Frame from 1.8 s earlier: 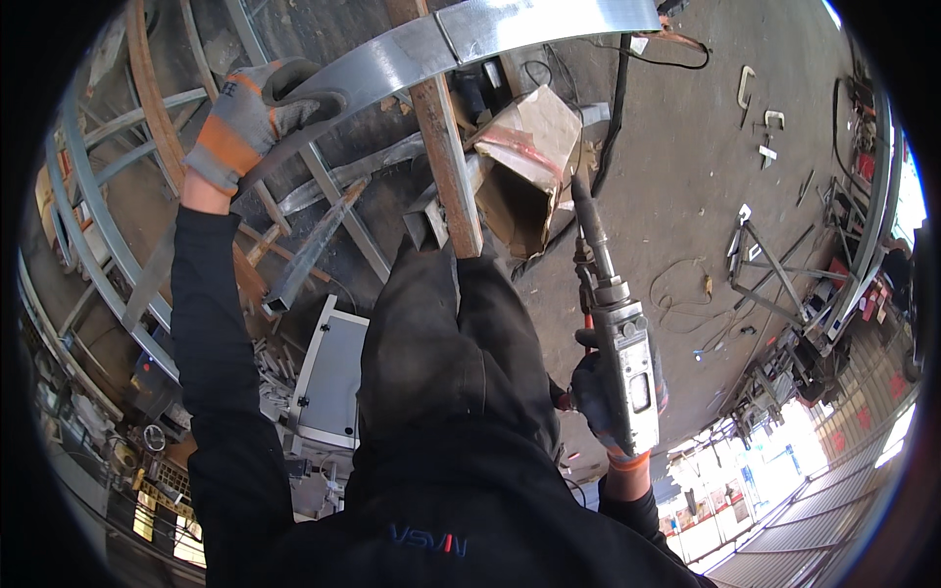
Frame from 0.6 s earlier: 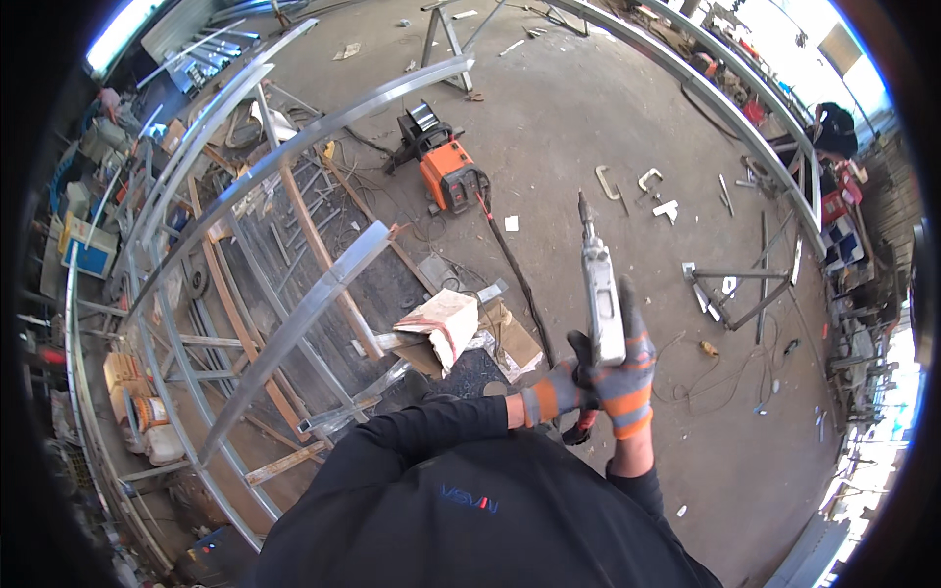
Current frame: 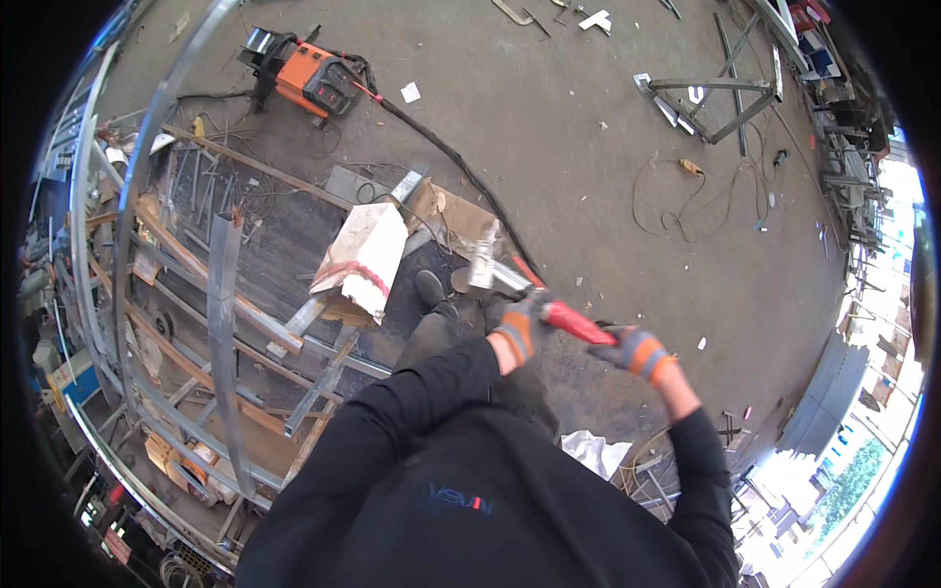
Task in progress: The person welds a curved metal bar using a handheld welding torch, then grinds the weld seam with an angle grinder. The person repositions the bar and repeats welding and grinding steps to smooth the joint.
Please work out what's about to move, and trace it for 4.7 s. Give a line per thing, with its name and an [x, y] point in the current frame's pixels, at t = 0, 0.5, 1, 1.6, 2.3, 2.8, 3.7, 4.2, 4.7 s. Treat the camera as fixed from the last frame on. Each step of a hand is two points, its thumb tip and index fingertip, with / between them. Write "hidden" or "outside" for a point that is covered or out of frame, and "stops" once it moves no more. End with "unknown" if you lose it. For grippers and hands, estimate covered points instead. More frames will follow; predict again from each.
silver welding torch with red grip: [493, 275] [519, 264] [479, 252] stops
curved steel bar with weld seam: [222, 323] [222, 323] [222, 323] [222, 323] [222, 323] [230, 346] [233, 337] [231, 339] [239, 332]
small ground clamp with wire: [237, 215] [237, 215] [237, 215] [237, 215] [237, 215] [260, 177] [310, 158] [343, 92] [384, 6]
left hand: [553, 288]/[563, 289] [566, 299]/[571, 292] [503, 263]/[506, 263] [497, 328]/[490, 320] [258, 362]/[261, 354] [227, 377]/[235, 360] [228, 377]/[238, 361] [225, 378]/[237, 359] [239, 374]/[244, 356]
right hand: [592, 358]/[605, 338] [600, 337]/[613, 329] [529, 284]/[536, 277] [550, 332]/[553, 318] [373, 213]/[355, 176] [267, 181]/[250, 180] [277, 186]/[252, 180] [288, 142]/[287, 119] [268, 84]/[275, 52]

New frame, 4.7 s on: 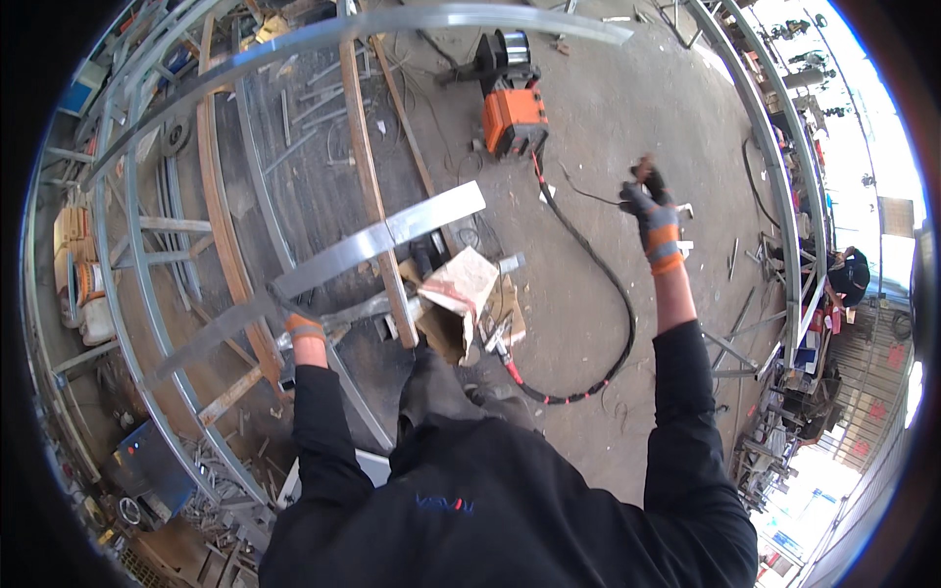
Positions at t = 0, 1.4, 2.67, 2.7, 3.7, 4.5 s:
curved steel bar with weld seam: [331, 262] [634, 480] [319, 304] [320, 306] [317, 285] [295, 283]
small ground clamp with wire: [644, 169] [492, 217] [492, 217] [492, 217] [492, 217] hidden
angle grinder: [422, 259] hidden [420, 262] [420, 263] [551, 208] [522, 487]
left hand: [275, 287]/[290, 276] outside [290, 289]/[280, 283] [289, 291]/[280, 283] [273, 281]/[268, 278] [541, 490]/[543, 474]
right hand: [627, 190]/[635, 167] [542, 397]/[555, 386] [413, 290]/[418, 288] [415, 291]/[420, 290] [556, 246]/[550, 238] [481, 519]/[545, 485]

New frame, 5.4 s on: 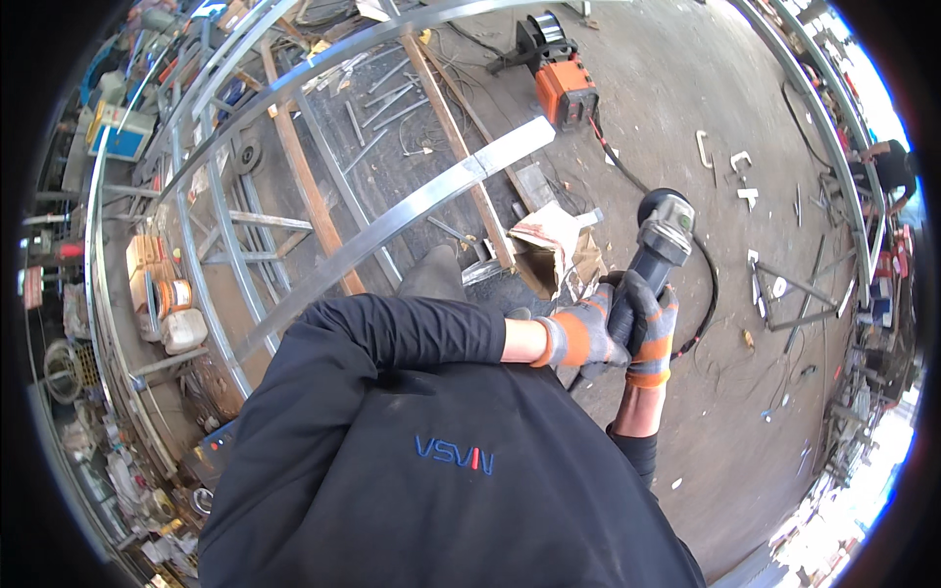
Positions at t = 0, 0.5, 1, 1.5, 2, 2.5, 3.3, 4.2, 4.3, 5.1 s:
curved steel bar with weld seam: [397, 222] [397, 222] [429, 213] [434, 221] [438, 221] [440, 220] [439, 216] [431, 210] stops
angle grinder: [648, 268] [537, 238] [490, 213] [482, 203] [487, 200] [490, 202] [488, 200] [487, 225] [487, 226] [487, 218]
left hand: [619, 356]/[612, 310] [453, 258]/[453, 237] [409, 239]/[403, 206] [408, 245]/[401, 213] [407, 246]/[401, 213] [409, 245]/[401, 213] [409, 240]/[404, 205] [476, 266]/[497, 244] [476, 264]/[498, 244] [475, 258]/[502, 240]
right hand: [628, 283]/[625, 270] [511, 247]/[526, 246] [472, 217]/[486, 216] [465, 210]/[482, 209] [468, 204]/[484, 207] [467, 202]/[487, 209] [467, 199]/[486, 205] [466, 217]/[480, 221] [466, 219]/[480, 224] [466, 212]/[483, 214]

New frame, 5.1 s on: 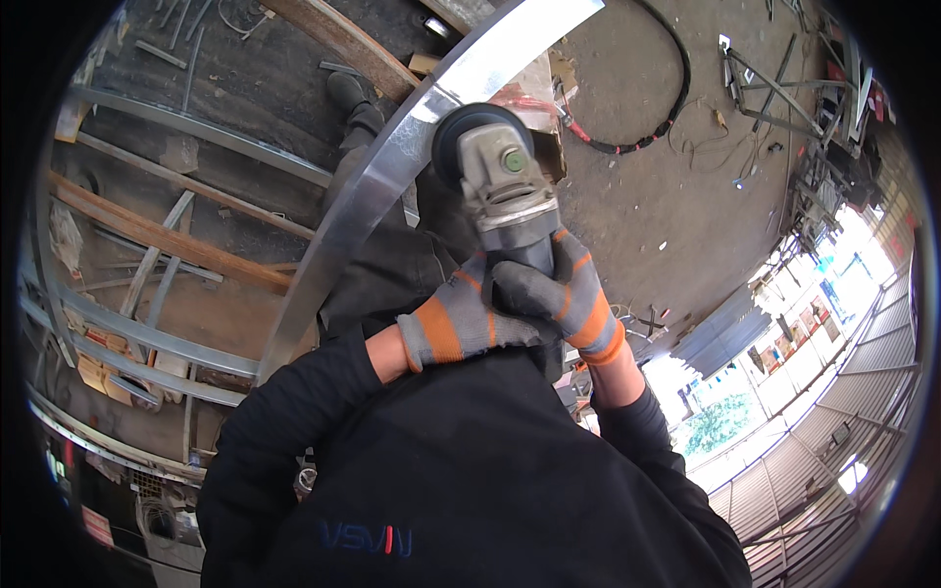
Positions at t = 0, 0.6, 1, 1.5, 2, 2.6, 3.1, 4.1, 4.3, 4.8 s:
angle grinder: [518, 235] [508, 245] [513, 242] [611, 242] [604, 250] [500, 228] [507, 218] [510, 216] [501, 207] [496, 208]
left hand: [539, 338]/[549, 259] [526, 348]/[538, 285] [533, 340]/[546, 271] [636, 465]/[660, 421] [638, 515]/[676, 495] [347, 253]/[310, 207] stops
right hand: [500, 278]/[504, 223] [485, 286]/[490, 237] [492, 279]/[490, 239] [553, 279]/[545, 269] [564, 297]/[552, 284] [481, 265]/[487, 227] [481, 257]/[486, 210] [483, 257]/[495, 190] [485, 255]/[497, 187] [482, 254]/[491, 206]

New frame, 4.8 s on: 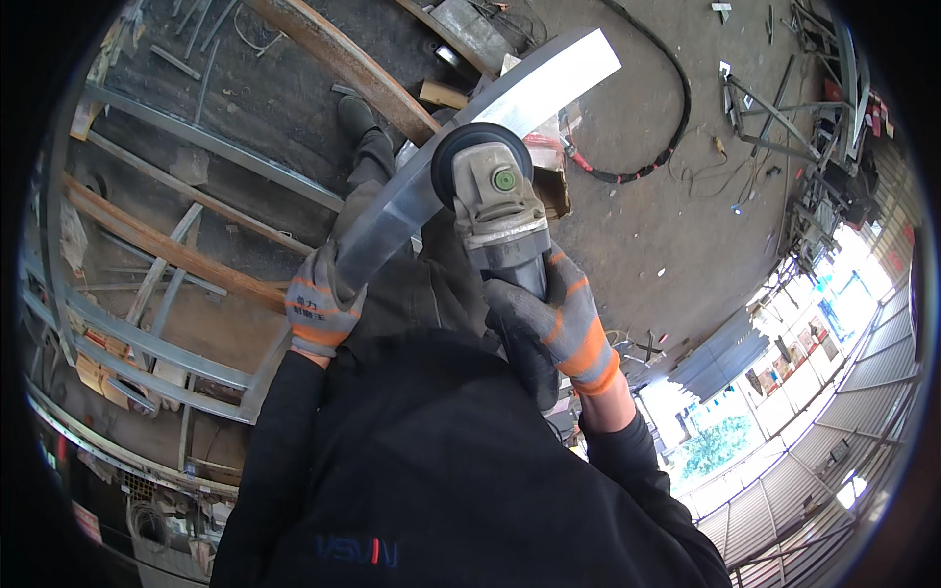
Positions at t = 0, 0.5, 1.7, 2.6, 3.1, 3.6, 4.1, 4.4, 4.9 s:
angle grinder: [509, 253] [513, 254] [529, 276] [524, 274] [524, 274] [514, 268] [511, 260] [516, 286] [499, 281]
right hand: [495, 295]/[503, 250] [496, 296]/[506, 236] [506, 312]/[515, 254] [505, 315]/[514, 261] [502, 307]/[509, 269] [494, 304]/[503, 261] [498, 304]/[507, 253] [504, 326]/[508, 272] [488, 320]/[488, 273]

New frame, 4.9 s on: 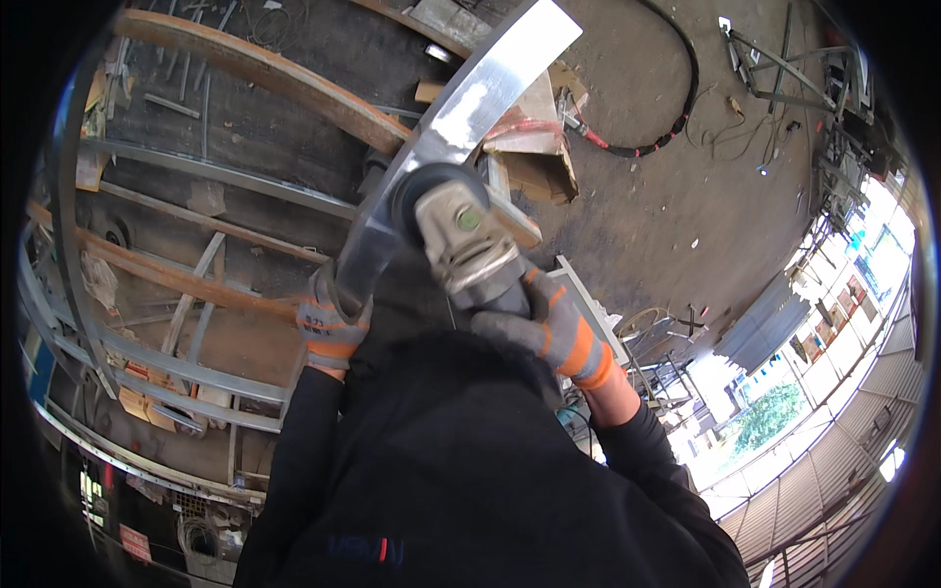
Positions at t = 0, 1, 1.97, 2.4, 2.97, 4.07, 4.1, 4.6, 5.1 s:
curved steel bar with weld seam: [382, 220] [382, 221] [380, 227] [380, 229] [383, 228] [381, 231] [382, 229] [372, 228] [357, 247]
angle grinder: [487, 282] [562, 320] [495, 269] [498, 266] [497, 265] [491, 259] [497, 261] [510, 262] [489, 286]
left hand: [366, 292]/[330, 260] [351, 311]/[335, 255] [360, 290]/[325, 252] [360, 288]/[326, 253] [364, 293]/[327, 253] [364, 292]/[327, 252] [364, 292]/[327, 252] [364, 305]/[322, 258] [533, 385]/[530, 304]
right hand: [477, 325]/[477, 274] [542, 368]/[547, 309] [476, 312]/[486, 245] [478, 311]/[487, 247] [479, 311]/[492, 244] [479, 312]/[495, 247] [479, 311]/[494, 246] [492, 313]/[504, 257] [480, 330]/[484, 284]

